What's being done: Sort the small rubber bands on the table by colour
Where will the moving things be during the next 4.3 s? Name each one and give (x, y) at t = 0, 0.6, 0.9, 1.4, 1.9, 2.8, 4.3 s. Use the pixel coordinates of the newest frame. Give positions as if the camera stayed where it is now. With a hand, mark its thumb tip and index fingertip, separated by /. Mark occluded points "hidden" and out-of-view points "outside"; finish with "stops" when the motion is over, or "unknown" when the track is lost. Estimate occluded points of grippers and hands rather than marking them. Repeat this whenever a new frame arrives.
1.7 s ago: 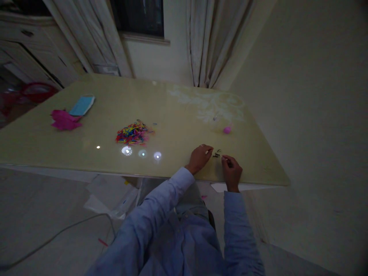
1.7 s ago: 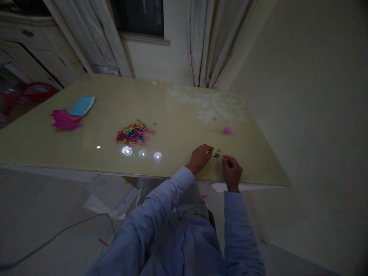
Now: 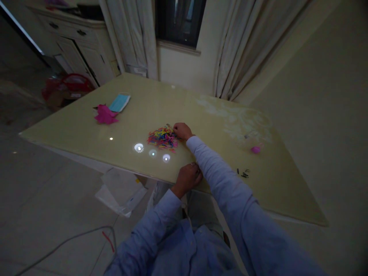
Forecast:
black rubber band: (174, 129) (186, 130) (205, 149) (229, 163) (247, 181) hidden hidden
left hand: (200, 173)/(199, 173) (199, 171)/(201, 171) (198, 171)/(198, 172) (198, 169)/(199, 169) (198, 168)/(199, 168) (174, 145)/(174, 147) (176, 136)/(174, 136)
right hand: (174, 129)/(173, 131) (187, 131)/(188, 133) (208, 149)/(206, 153) (233, 165)/(232, 166) (251, 181)/(248, 181) (254, 181)/(251, 182) (254, 181)/(251, 182)

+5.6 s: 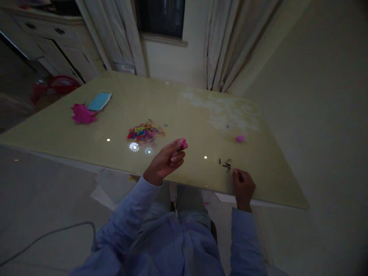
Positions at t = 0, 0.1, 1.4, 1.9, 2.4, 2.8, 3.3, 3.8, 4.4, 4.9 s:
pink rubber band: (184, 143) (195, 143) (218, 148) stops
left hand: (183, 142)/(183, 146) (196, 142)/(195, 145) (217, 149)/(218, 148) (213, 150)/(216, 149) (205, 154)/(207, 152) (199, 157)/(202, 156) (196, 158)/(199, 158) stops
right hand: (235, 171)/(234, 172) (236, 171)/(233, 172) (226, 163)/(224, 166) (230, 164)/(230, 162) (230, 162)/(229, 160) (226, 164)/(229, 159) (230, 161)/(228, 161) (240, 169)/(239, 170) (232, 169)/(235, 168) (237, 165)/(236, 166)

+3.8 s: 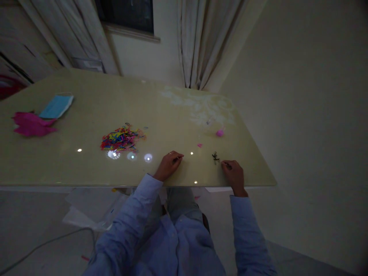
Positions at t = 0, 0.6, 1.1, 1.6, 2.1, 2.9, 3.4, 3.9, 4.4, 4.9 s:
pink rubber band: hidden hidden hidden hidden hidden hidden (131, 146) (127, 147) (179, 149) (199, 146)
left hand: (181, 158)/(184, 158) (181, 158)/(183, 157) (180, 158)/(183, 158) (141, 153)/(142, 149) (132, 154)/(135, 152) (132, 151)/(134, 150) (132, 151)/(134, 152) (128, 147)/(128, 151) (181, 147)/(178, 151) (199, 145)/(198, 146)
right hand: (223, 161)/(222, 162) (216, 163)/(218, 162) (219, 158)/(219, 159) (196, 165)/(196, 165) stops

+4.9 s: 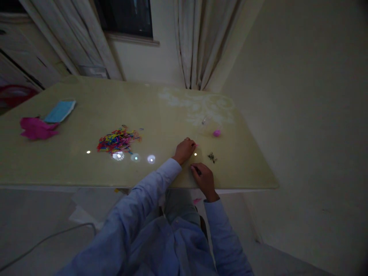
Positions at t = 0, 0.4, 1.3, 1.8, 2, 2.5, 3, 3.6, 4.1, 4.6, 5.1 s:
blue rubber band: hidden hidden (135, 150) (157, 151) (169, 154) (226, 151) (222, 150) stops
left hand: (195, 145)/(195, 146) (180, 151)/(182, 150) (160, 172)/(162, 171) (158, 170)/(163, 167) (157, 169)/(162, 167) (157, 169)/(161, 166) (156, 168)/(161, 166) (104, 155)/(106, 151) (115, 155)/(115, 151) (109, 155)/(112, 152) (110, 154)/(111, 154)
right hand: (192, 167)/(190, 167) (193, 166)/(191, 166) (136, 153)/(137, 153) (159, 154)/(162, 153) (172, 156)/(173, 155) (226, 150)/(226, 152) (227, 151)/(225, 151) (188, 165)/(187, 164) stops

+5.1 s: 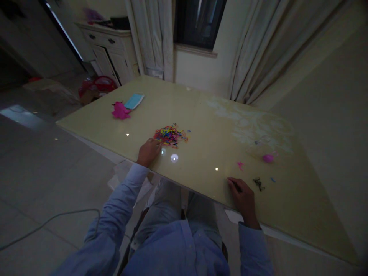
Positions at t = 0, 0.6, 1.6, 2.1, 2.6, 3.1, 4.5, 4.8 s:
red rubber band: hidden hidden (155, 139) (189, 152) (233, 170) (235, 176) stops
left hand: (161, 145)/(160, 144) (158, 143)/(158, 143) (154, 143)/(154, 142) (187, 151)/(184, 156) (229, 167)/(227, 170) (230, 175)/(230, 174) (188, 167)/(190, 168) (187, 167)/(191, 166)
right hand: (229, 181)/(227, 180) (230, 181)/(227, 181) (230, 181)/(227, 180) (229, 181)/(227, 180) (235, 185)/(231, 184) (256, 190)/(252, 187) (175, 147)/(176, 149) (182, 144)/(183, 148)

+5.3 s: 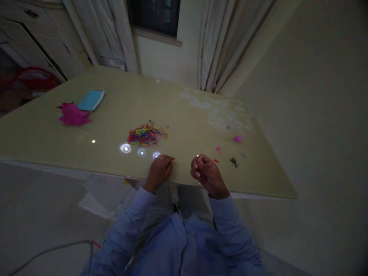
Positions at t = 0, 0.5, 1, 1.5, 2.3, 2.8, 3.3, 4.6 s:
red rubber band: (197, 159) (218, 162) stops
left hand: (171, 162)/(175, 160) (170, 162)/(174, 159) (168, 159)/(171, 156) (152, 136)/(152, 134) (155, 133)/(153, 136) (151, 127)/(151, 129) (149, 126)/(150, 127) (153, 128)/(149, 131)
right hand: (200, 162)/(199, 164) (218, 162)/(218, 161) (219, 166)/(218, 163) (217, 168)/(216, 166) stops

